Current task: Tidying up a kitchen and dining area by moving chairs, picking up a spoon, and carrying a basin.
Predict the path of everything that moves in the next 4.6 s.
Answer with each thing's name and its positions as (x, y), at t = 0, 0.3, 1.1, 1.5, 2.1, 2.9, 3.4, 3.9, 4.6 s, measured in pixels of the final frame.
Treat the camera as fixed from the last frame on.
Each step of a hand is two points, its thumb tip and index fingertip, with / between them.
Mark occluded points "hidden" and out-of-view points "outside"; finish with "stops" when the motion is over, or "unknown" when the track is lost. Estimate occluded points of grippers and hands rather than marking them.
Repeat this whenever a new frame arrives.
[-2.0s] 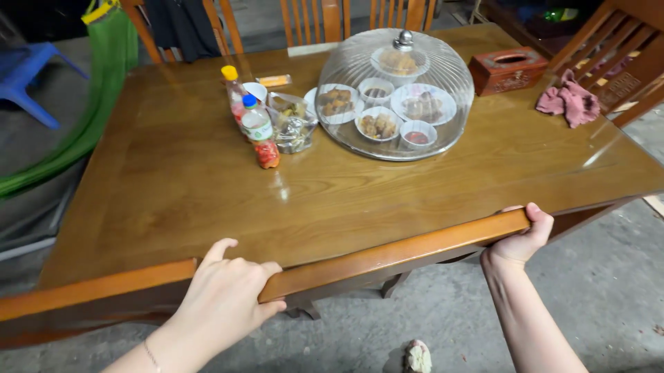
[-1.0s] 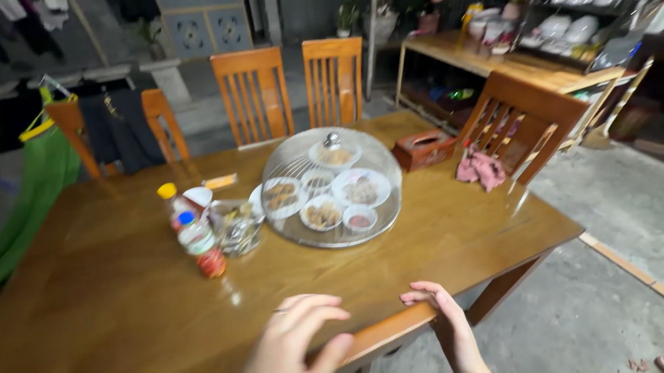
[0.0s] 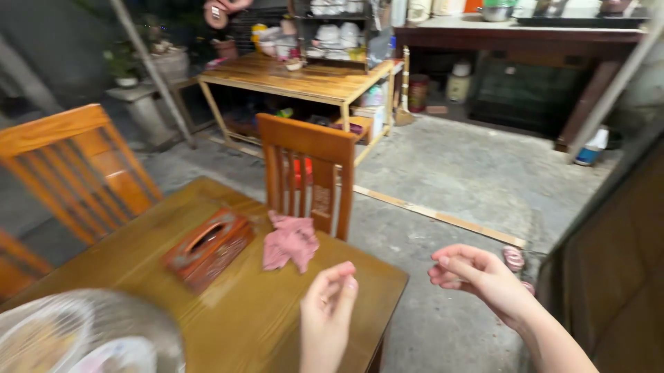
wooden slat-back chair: (308, 176) (308, 176) (308, 176) (310, 165) (308, 171) (389, 148) (445, 144) (476, 158) (518, 246)
left hand: (353, 291)/(353, 277) (374, 205)/(367, 195) (333, 147)/(319, 151) (332, 160)/(317, 162) (351, 165)/(350, 173) (429, 127)/(433, 140) (500, 129)/(500, 144) (543, 121)/(525, 139) outside/(626, 243)
right hand: (449, 265)/(436, 267) (488, 209)/(476, 214) (398, 114)/(391, 118) (321, 112)/(314, 120) (257, 123)/(241, 136) (337, 100)/(329, 113) (379, 109)/(394, 123) (386, 143)/(405, 153) (401, 193)/(419, 213)

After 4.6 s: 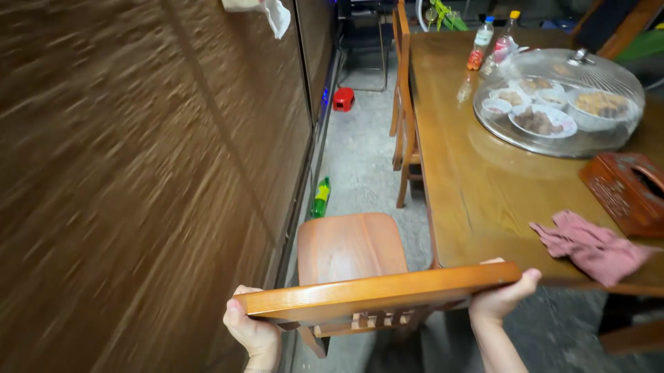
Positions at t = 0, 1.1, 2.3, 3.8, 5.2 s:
wooden slat-back chair: (363, 290) (365, 177) (406, 117) hidden hidden
left hand: (230, 304)/(264, 306) (315, 91)/(329, 109) (418, 65)/(413, 63) outside outside
right hand: (540, 275)/(491, 276) (369, 210)/(385, 206) (406, 124)/(420, 119) outside outside

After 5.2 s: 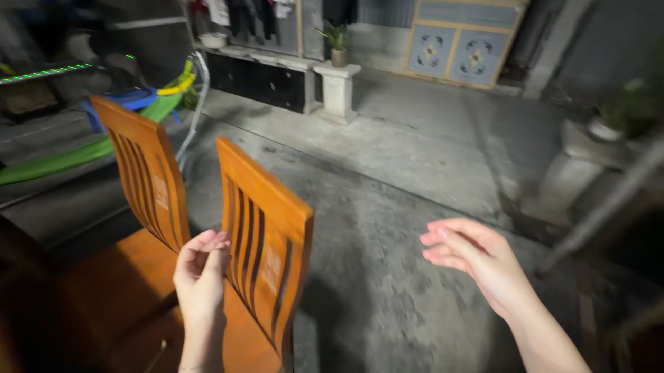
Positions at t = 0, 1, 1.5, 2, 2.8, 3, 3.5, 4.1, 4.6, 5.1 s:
long gold spoon: (158, 354) (158, 354) (158, 354) (158, 354) (158, 354) (158, 354) (200, 329) (217, 332) (152, 331) (175, 222)
left hand: (219, 248)/(213, 236) (279, 252)/(283, 242) unknown
right hand: (446, 233)/(430, 230) (251, 146)/(246, 147) (212, 155)/(218, 169) (175, 209)/(185, 216) (186, 331)/(179, 343) (194, 339)/(179, 351) (199, 321)/(197, 327) (215, 329)/(209, 330) (154, 327)/(159, 324) (182, 207)/(185, 211)

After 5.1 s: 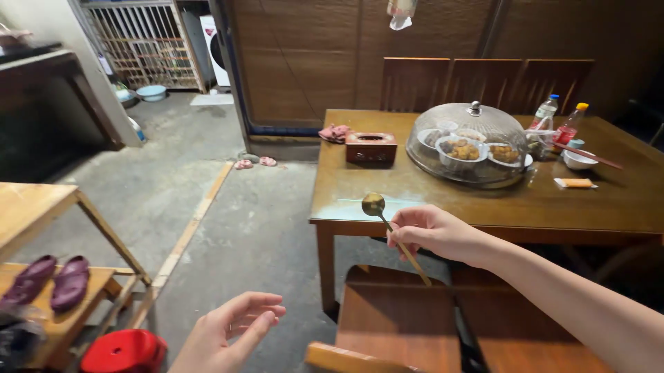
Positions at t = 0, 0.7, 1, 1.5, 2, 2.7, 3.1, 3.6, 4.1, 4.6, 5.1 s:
long gold spoon: (397, 238) (247, 183) (220, 126) (177, 110) (203, 74) (188, 64) (196, 59) (175, 47) (186, 49) (156, 43) (131, 51)
left hand: (269, 320)/(277, 306) (129, 216)/(145, 213) (63, 148)/(78, 145) (91, 104)/(97, 102) (127, 71)/(129, 71) (113, 53)/(115, 54) (128, 50)/(131, 51) (122, 43)/(124, 44) (127, 37)/(130, 38) (110, 37)/(111, 38) (98, 48)/(98, 48)
right hand: (396, 235)/(395, 240) (230, 175)/(227, 182) (203, 114)/(203, 119) (166, 100)/(167, 102) (197, 66)/(196, 68) (184, 58)/(183, 60) (193, 53)/(192, 55) (171, 42)/(171, 45) (184, 44)/(184, 47) (153, 39)/(153, 41) (129, 48)/(129, 49)

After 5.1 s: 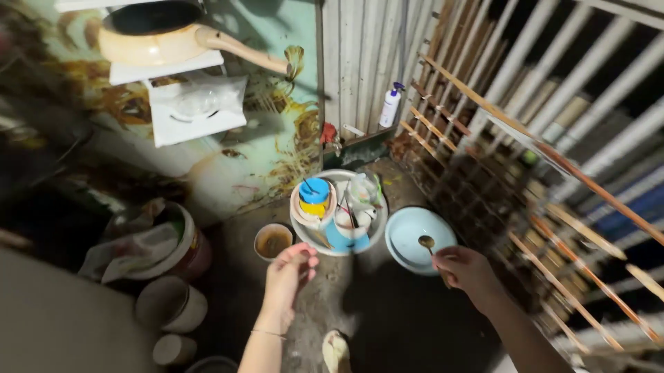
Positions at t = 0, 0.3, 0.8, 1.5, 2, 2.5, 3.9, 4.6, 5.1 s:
long gold spoon: (436, 259) (407, 229) (384, 242) hidden hidden hidden hidden hidden hidden
left hand: (302, 256)/(308, 246) (331, 233)/(334, 233) (345, 237)/(347, 239) (326, 180)/(327, 178) (257, 224)/(254, 217) unknown
right hand: (440, 257)/(435, 262) (407, 227)/(409, 229) (384, 243)/(385, 242) (395, 183)/(391, 185) (342, 115)/(331, 118) outside unknown

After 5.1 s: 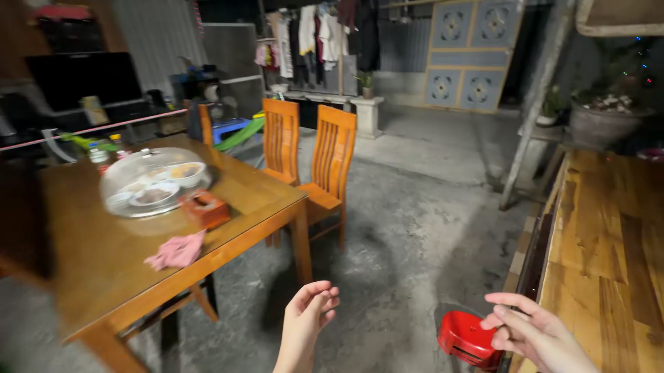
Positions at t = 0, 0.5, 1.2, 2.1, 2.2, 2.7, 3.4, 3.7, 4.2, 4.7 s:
wooden slat-back chair: (280, 145) (280, 145) (280, 145) (280, 145) (280, 145) (272, 135) (264, 155) (264, 155) (244, 159) (214, 157)
left hand: (324, 294)/(328, 287) (331, 197)/(333, 193) (334, 124)/(337, 124) (321, 107)/(320, 108) (314, 105)/(312, 107) (290, 106)/(279, 103) (278, 120)/(275, 119) (277, 117)/(274, 118) (252, 119)/(247, 116) (220, 119)/(218, 117)
right hand: (506, 315)/(490, 300) (430, 180)/(422, 179) (403, 128)/(399, 131) (360, 110)/(357, 111) (352, 105)/(349, 107) (321, 92)/(318, 94) (262, 112)/(256, 102) (265, 113)/(261, 108) (241, 117)/(235, 112) (207, 114)/(204, 111)

